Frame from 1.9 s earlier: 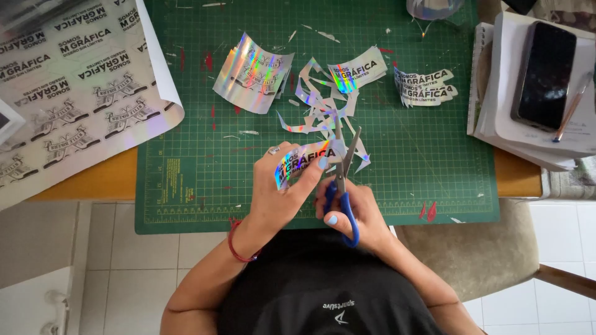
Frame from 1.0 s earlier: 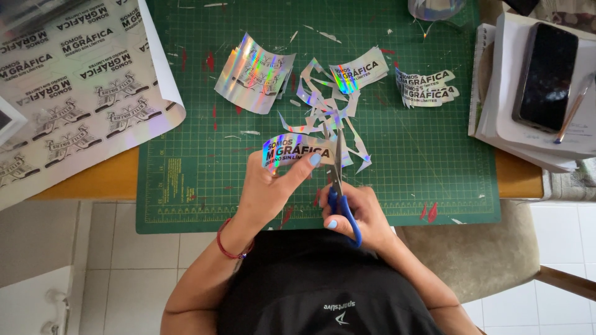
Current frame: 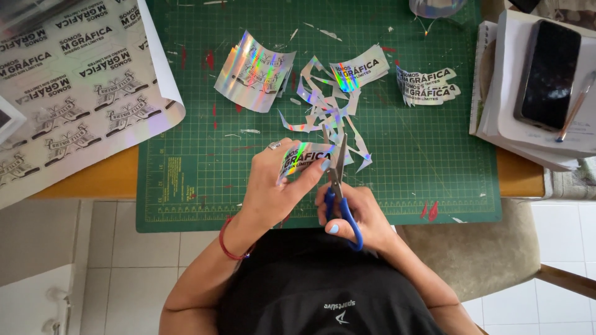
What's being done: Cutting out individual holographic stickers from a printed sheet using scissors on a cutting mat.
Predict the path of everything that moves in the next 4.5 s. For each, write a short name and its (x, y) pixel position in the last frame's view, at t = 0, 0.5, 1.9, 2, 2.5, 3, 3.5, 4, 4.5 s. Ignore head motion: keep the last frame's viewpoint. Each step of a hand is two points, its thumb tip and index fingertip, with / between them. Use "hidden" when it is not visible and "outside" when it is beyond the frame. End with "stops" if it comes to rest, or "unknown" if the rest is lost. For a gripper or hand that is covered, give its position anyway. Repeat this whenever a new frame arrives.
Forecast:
holographic Somos M Gráfica sticker: (305, 158) (306, 159) (305, 159) (303, 159) (303, 150) (311, 154) (311, 155) (311, 150) (312, 140)
left hand: (328, 159)/(315, 168) (325, 160)/(316, 167) (323, 164)/(317, 169) (328, 162)/(322, 167) (319, 158)/(314, 169) (326, 157)/(308, 172) (329, 157)/(310, 174) (327, 161)/(314, 179) (303, 144)/(299, 165)

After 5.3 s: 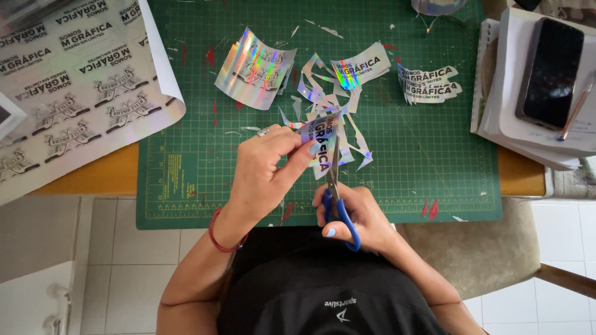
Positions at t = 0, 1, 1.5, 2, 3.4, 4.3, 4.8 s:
blue-handled scissors: (334, 194) (335, 192) (336, 193) (337, 193) (343, 192) (346, 192) (350, 192)
holographic Somos M Gráfica sticker: (320, 142) (321, 141) (323, 144) (325, 149) (333, 156) (338, 159) (338, 162)
left hand: (313, 144)/(305, 164) (314, 140)/(304, 166) (315, 145)/(305, 170) (318, 147)/(307, 172) (327, 155)/(315, 177) (332, 161)/(320, 187) (330, 164)/(320, 187)
right hand: (321, 236)/(314, 208) (320, 233)/(316, 211) (320, 234)/(315, 209) (319, 234)/(317, 208) (324, 229)/(320, 206) (328, 227)/(323, 204) (334, 234)/(328, 209)

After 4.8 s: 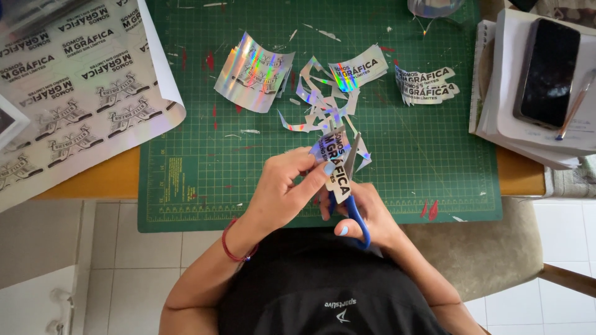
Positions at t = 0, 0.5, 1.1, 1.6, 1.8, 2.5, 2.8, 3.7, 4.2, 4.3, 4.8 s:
left hand: (327, 166)/(318, 189) (336, 163)/(334, 188) (329, 167)/(326, 189) (322, 167)/(305, 188) (321, 166)/(303, 187) (323, 159)/(310, 179) (334, 164)/(319, 182) (328, 163)/(328, 187) (333, 167)/(328, 189) (330, 168)/(326, 188) (320, 153)/(310, 180)
right hand: (332, 235)/(326, 211) (330, 233)/(339, 216) (327, 231)/(329, 212) (332, 231)/(332, 217) (333, 230)/(335, 218) (331, 228)/(337, 215) (331, 228)/(334, 213) (337, 235)/(336, 219) (333, 228)/(331, 216) stops

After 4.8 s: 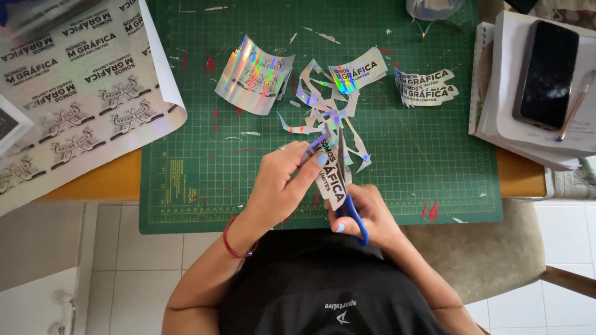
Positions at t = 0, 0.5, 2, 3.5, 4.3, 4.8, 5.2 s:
holographic Somos M Gráfica sticker: (328, 174) (330, 179) (326, 179) (326, 184) (327, 188) (327, 189) (322, 186)
left hand: (319, 155)/(310, 182) (324, 159)/(313, 181) (321, 160)/(303, 184) (331, 176)/(314, 195) (332, 181)/(316, 195) (330, 182)/(313, 196) (326, 180)/(317, 193)

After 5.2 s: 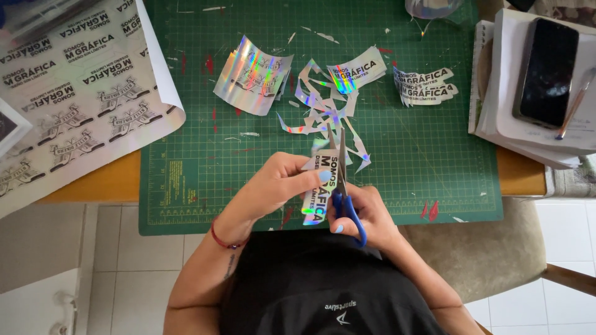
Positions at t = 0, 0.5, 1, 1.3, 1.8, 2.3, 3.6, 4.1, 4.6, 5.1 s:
blue-handled scissors: (343, 192) (341, 189) (352, 182) (341, 185) (337, 187) stops
holographic Somos M Gráfica sticker: (320, 186) (312, 178) (336, 166) (316, 152) (309, 164) (314, 172) (303, 156) (308, 156) (311, 167) (307, 164)
left hand: (325, 180)/(316, 194) (310, 163)/(311, 184) (355, 212)/(336, 158) (324, 166)/(332, 158) (330, 157)/(324, 163) (338, 168)/(335, 163) (325, 156)/(322, 152) (327, 158)/(322, 157) (331, 162)/(327, 170) (329, 161)/(325, 167)
right hand: (325, 230)/(329, 215) (325, 227)/(326, 210) (330, 209)/(335, 199) (320, 217)/(323, 201) (314, 219)/(317, 205) (325, 219)/(331, 210) (323, 226)/(319, 206) (325, 231)/(317, 208) (326, 234)/(328, 211) (329, 235)/(320, 210)

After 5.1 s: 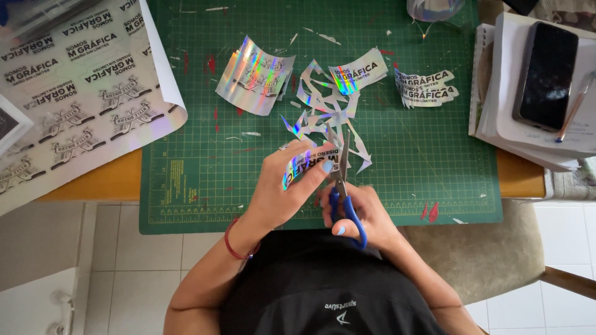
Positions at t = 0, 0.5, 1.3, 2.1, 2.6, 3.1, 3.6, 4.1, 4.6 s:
blue-handled scissors: (341, 191) (342, 189) (342, 187) (347, 183) (371, 197) (493, 85) (475, 110) (432, 148) (432, 144)
holographic Somos M Gráfica sticker: (310, 164) (313, 166) (311, 164) (310, 161) (347, 203) (433, 101) (432, 85) stops
thin holographic offcut strip: hidden hidden hidden hidden (299, 165) (305, 169) (312, 173) (306, 166) (306, 166)
left hand: (332, 161)/(328, 167) (332, 163)/(321, 179) (333, 162)/(324, 179) (333, 160)/(327, 176) (341, 214)/(319, 212) (337, 189)/(332, 188) (318, 158)/(313, 161) (357, 87)/(340, 56) (336, 46)/(349, 46)
right hand: (331, 235)/(322, 210) (331, 230)/(322, 208) (327, 227)/(326, 209) (331, 215)/(332, 204) (356, 195)/(357, 181) (457, 99)/(462, 103) (446, 122)/(448, 110) (400, 161)/(403, 150) (401, 158)/(407, 147)

